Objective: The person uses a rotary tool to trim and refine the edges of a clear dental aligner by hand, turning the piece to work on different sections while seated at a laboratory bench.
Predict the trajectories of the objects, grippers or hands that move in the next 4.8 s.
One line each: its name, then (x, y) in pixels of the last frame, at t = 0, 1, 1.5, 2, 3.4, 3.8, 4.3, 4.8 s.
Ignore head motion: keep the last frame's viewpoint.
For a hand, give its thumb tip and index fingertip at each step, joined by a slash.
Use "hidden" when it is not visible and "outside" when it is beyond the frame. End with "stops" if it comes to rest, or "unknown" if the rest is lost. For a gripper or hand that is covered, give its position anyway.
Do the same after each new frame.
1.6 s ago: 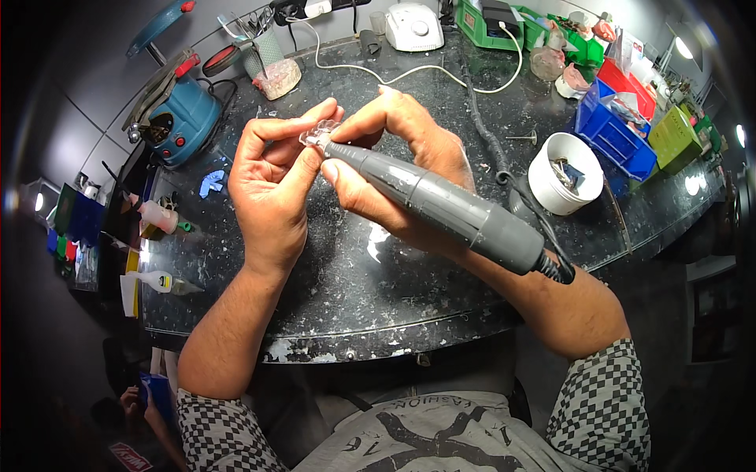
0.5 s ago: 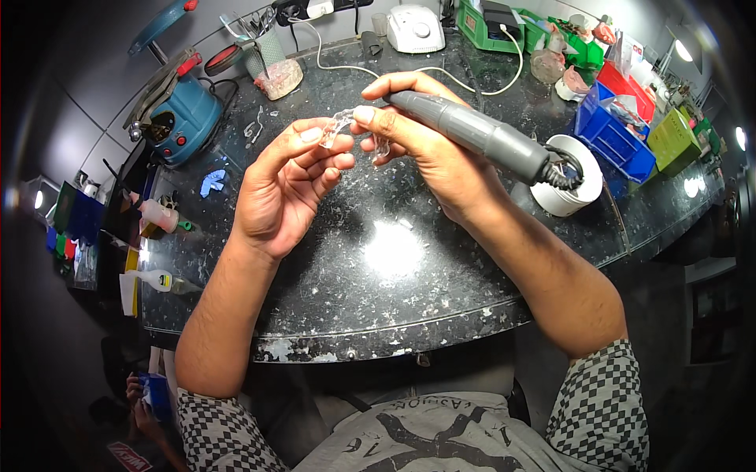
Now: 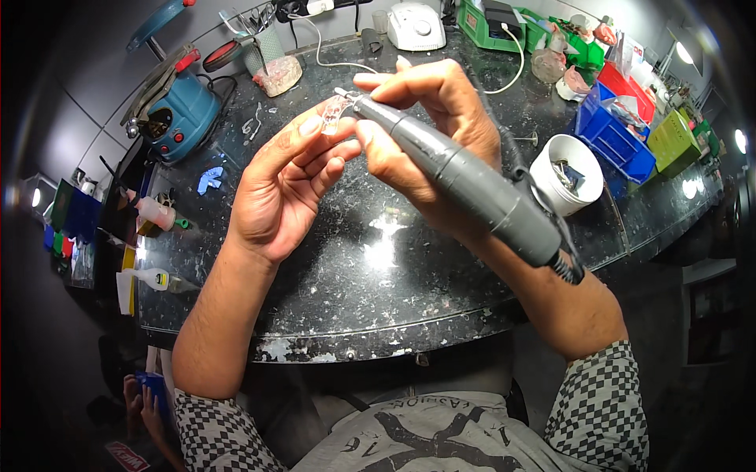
left hand: (292, 130)/(329, 105) (297, 130)/(331, 111) (299, 129)/(331, 113) (298, 129)/(332, 111) (310, 131)/(333, 108) stops
right hand: (371, 133)/(382, 89) (358, 145)/(372, 108) (361, 144)/(373, 109) (362, 143)/(374, 108) (361, 154)/(374, 110) (358, 156)/(370, 114) (353, 161)/(366, 114) (359, 157)/(371, 110)

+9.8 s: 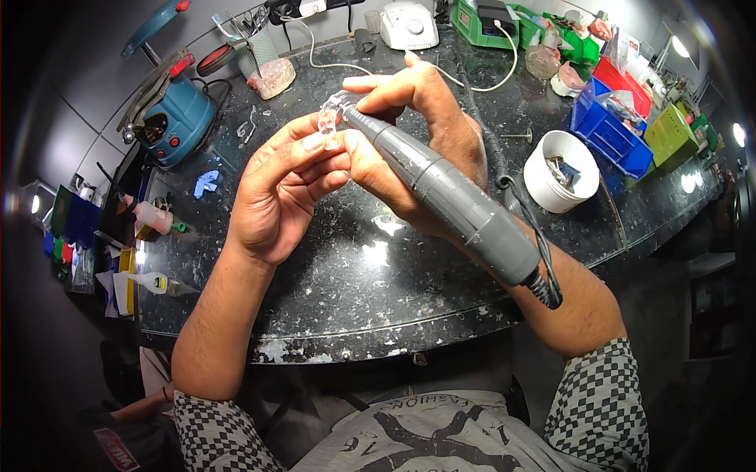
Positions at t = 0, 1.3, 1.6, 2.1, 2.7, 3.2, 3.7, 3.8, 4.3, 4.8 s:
grey rotary tool handpiece: (444, 192) (443, 195) (440, 196) (440, 197) (440, 200) (441, 201) (442, 201) (449, 198) (469, 148) (453, 163)
clear dental aligner: (331, 116) (330, 116) (330, 117) (330, 117) (330, 118) (331, 118) (332, 118) (331, 118) (335, 128) (333, 147)
right hand: (351, 153)/(368, 104) (345, 157)/(368, 104) (341, 160)/(365, 104) (342, 160)/(364, 105) (341, 164)/(364, 104) (339, 169)/(363, 106) (344, 165)/(370, 119) (346, 162)/(370, 111) (363, 108)/(368, 87) (357, 123)/(357, 99)

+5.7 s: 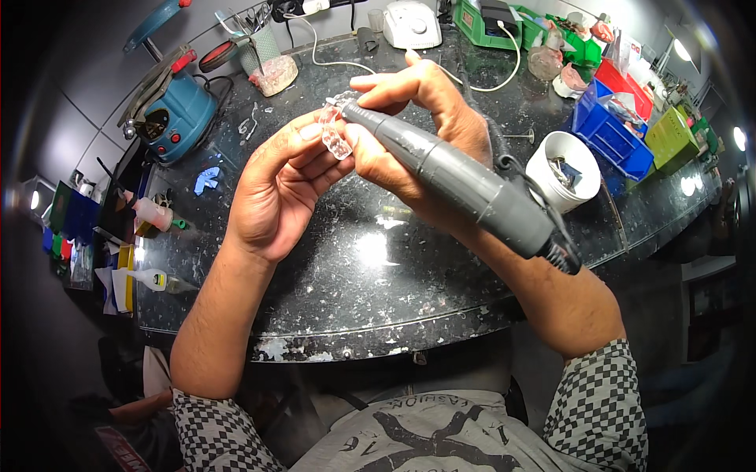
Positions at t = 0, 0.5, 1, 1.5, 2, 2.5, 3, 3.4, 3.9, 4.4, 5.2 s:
grey rotary tool handpiece: (452, 177) (444, 185) (442, 187) (443, 185) (443, 187) (442, 189) (445, 191) stops
left hand: (292, 130)/(330, 111) (299, 132)/(326, 113) (300, 131)/(326, 114) (301, 131)/(326, 113) (304, 134)/(329, 116) stops
right hand: (353, 147)/(368, 104) (351, 154)/(362, 111) (350, 156)/(362, 115) (352, 155)/(362, 112) (347, 155)/(361, 116) (350, 154)/(363, 109) (355, 153)/(365, 109) (355, 158)/(362, 115) stops

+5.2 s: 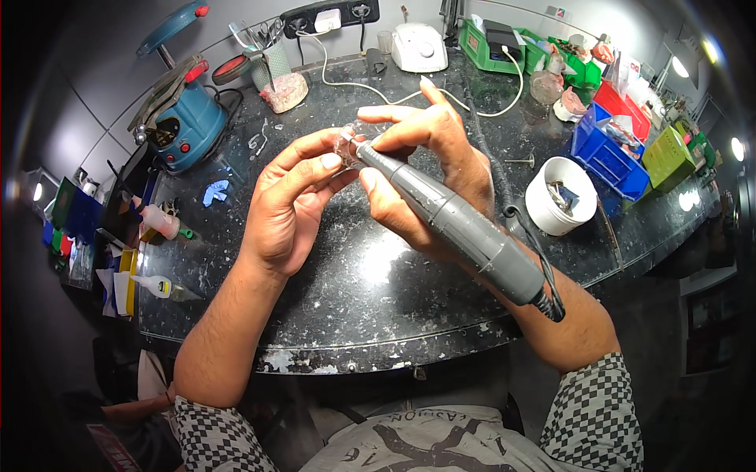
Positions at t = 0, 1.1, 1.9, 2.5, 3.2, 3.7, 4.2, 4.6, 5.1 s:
grey rotary tool handpiece: (454, 221) (456, 199) (468, 187) (469, 188) (494, 190) (460, 207) stops
clear dental aligner: (348, 145) (356, 169) (370, 161) (361, 158) (353, 141) stops
left hand: (323, 157)/(343, 132) (327, 156)/(355, 148) (350, 152)/(370, 142) (309, 133)/(322, 132) (313, 148)/(346, 136) stops
right hand: (376, 180)/(379, 145) (379, 147)/(379, 123) (397, 139)/(397, 118) (391, 136)/(393, 114) (389, 151)/(388, 103) (370, 170)/(382, 132) (370, 177)/(378, 135) stops

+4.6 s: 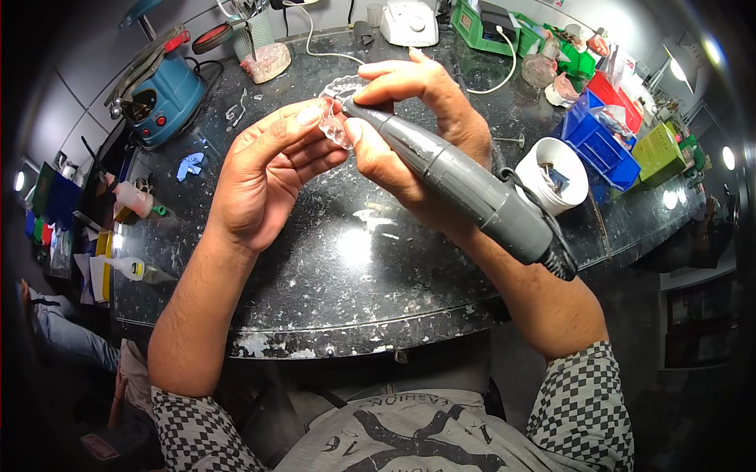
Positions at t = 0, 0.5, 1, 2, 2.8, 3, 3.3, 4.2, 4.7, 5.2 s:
left hand: (289, 116)/(324, 104) (295, 115)/(327, 103) (295, 115)/(324, 104) (297, 118)/(328, 105) (302, 118)/(327, 106) (301, 118)/(326, 106) (301, 119)/(326, 105) (300, 120)/(328, 106) (305, 124)/(327, 106) (309, 124)/(324, 101)

